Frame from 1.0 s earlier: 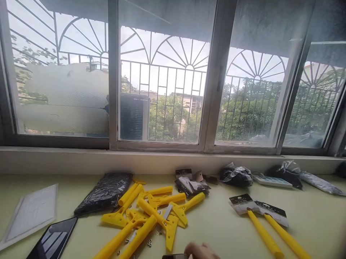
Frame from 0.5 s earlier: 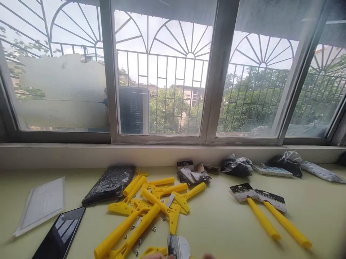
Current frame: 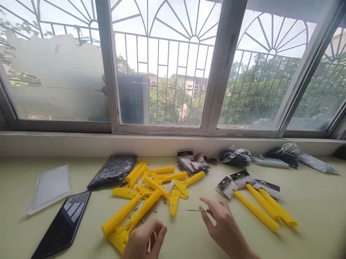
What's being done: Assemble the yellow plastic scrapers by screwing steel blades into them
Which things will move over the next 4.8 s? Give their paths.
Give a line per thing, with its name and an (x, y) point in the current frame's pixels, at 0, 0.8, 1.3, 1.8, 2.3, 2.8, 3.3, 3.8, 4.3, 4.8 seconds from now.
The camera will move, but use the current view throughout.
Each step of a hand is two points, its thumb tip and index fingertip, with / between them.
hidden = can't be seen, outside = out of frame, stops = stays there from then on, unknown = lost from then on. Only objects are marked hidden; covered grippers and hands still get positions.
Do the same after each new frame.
yellow plastic scraper body: (123, 243) (169, 232) (173, 249) (193, 217) (190, 220) (193, 224) (198, 233) outside outside outside
steel scraper blade: hidden (148, 209) (148, 209) (149, 211) (150, 210) (152, 200) (167, 216) (171, 221) (175, 227) (182, 232)
small metal screwdriver: (199, 211) (206, 253) (202, 241) (199, 232) (196, 234) (198, 234) (198, 240) (184, 247) (198, 253) (200, 253)
left hand: (164, 226)/(162, 233) (160, 233)/(164, 229) (176, 252)/(178, 239) (148, 212)/(146, 212) (144, 214)/(142, 220) (150, 204)/(147, 208) (167, 218)/(162, 220) (170, 224)/(165, 229) (174, 232)/(170, 238) (172, 242)/(174, 244)
right hand: (204, 208)/(200, 198) (198, 235)/(191, 225) unknown

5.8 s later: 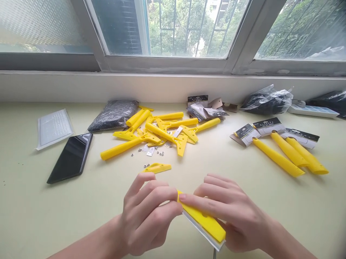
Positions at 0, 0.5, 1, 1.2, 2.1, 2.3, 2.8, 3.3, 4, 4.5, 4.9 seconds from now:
yellow plastic scraper body: (210, 218) (211, 218) (216, 211) (201, 213) (180, 215) (188, 214) (194, 209) (194, 214) (188, 221) (192, 216) (197, 218)
steel scraper blade: (199, 228) (200, 227) (194, 205) (187, 205) (154, 199) (154, 199) (155, 201) (157, 201) (158, 198) (159, 196) (161, 196)
yellow plastic clamp plate: (156, 168) (156, 168) (156, 168) (156, 168) (148, 165) (168, 162) (190, 160) (196, 163) (151, 205) (156, 205) (164, 204)
small metal screwdriver: (215, 253) (214, 250) (210, 227) (198, 212) (166, 196) (184, 193) (190, 179) (199, 163) (158, 203) (187, 188) (175, 184)
left hand: (173, 204)/(180, 212) (171, 204)/(182, 210) (183, 214)/(195, 213) (196, 219)/(195, 225) (167, 205)/(169, 201) (168, 200)/(171, 198) (168, 197)/(171, 199) (171, 198)/(169, 203) (170, 199)/(169, 204) (171, 194)/(164, 205) (171, 196)/(173, 209)
right hand: (207, 210)/(180, 199) (208, 222)/(183, 196) (200, 211)/(199, 221) (195, 214)/(198, 232) (163, 177)/(157, 171) (185, 169)/(173, 163) (196, 164)/(194, 168) (202, 160)/(193, 164) (168, 202)/(151, 205) (172, 189)/(173, 173) (166, 197)/(174, 203)

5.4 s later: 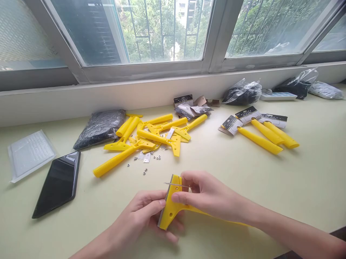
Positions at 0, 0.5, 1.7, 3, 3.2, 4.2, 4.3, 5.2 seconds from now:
yellow plastic scraper body: (200, 209) (199, 208) (196, 201) (202, 217) (200, 215) (198, 212) (198, 212) (190, 208)
steel scraper blade: (165, 201) (165, 201) (169, 201) (192, 248) (191, 245) (189, 241) (189, 242) (167, 206)
yellow plastic clamp plate: (171, 202) (171, 203) (176, 200) (194, 234) (193, 232) (190, 230) (191, 230) (175, 205)
small metal screwdriver: (178, 186) (177, 185) (178, 204) (205, 246) (213, 257) (226, 257) (226, 257) (184, 190)
left hand: (172, 198)/(187, 202) (171, 197)/(181, 202) (167, 208)/(168, 211) (166, 241)/(183, 244) (167, 237)/(188, 242) (164, 243)/(176, 222) (165, 244)/(176, 225) (173, 219)/(182, 212)
right hand: (173, 197)/(185, 201) (173, 198)/(184, 201) (177, 206)/(183, 204) (204, 226)/(193, 230) (203, 224)/(192, 229) (209, 221)/(193, 228) (209, 223)/(191, 229) (177, 205)/(182, 209)

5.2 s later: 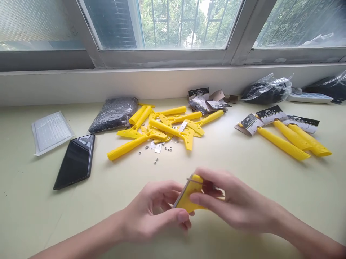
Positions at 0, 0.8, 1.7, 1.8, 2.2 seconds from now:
yellow plastic scraper body: (205, 202) (207, 209) stops
steel scraper blade: (181, 196) (173, 197) stops
yellow plastic clamp plate: (189, 196) (180, 201) stops
small metal screwdriver: (199, 183) (194, 177) (196, 177) (196, 176) (189, 182)
left hand: (188, 210)/(196, 204) (187, 198)/(182, 202) (189, 204)/(184, 204) stops
right hand: (192, 197)/(196, 201) (190, 184)/(181, 175) (192, 186)/(182, 177) (191, 186)/(181, 175) (186, 186)/(192, 193)

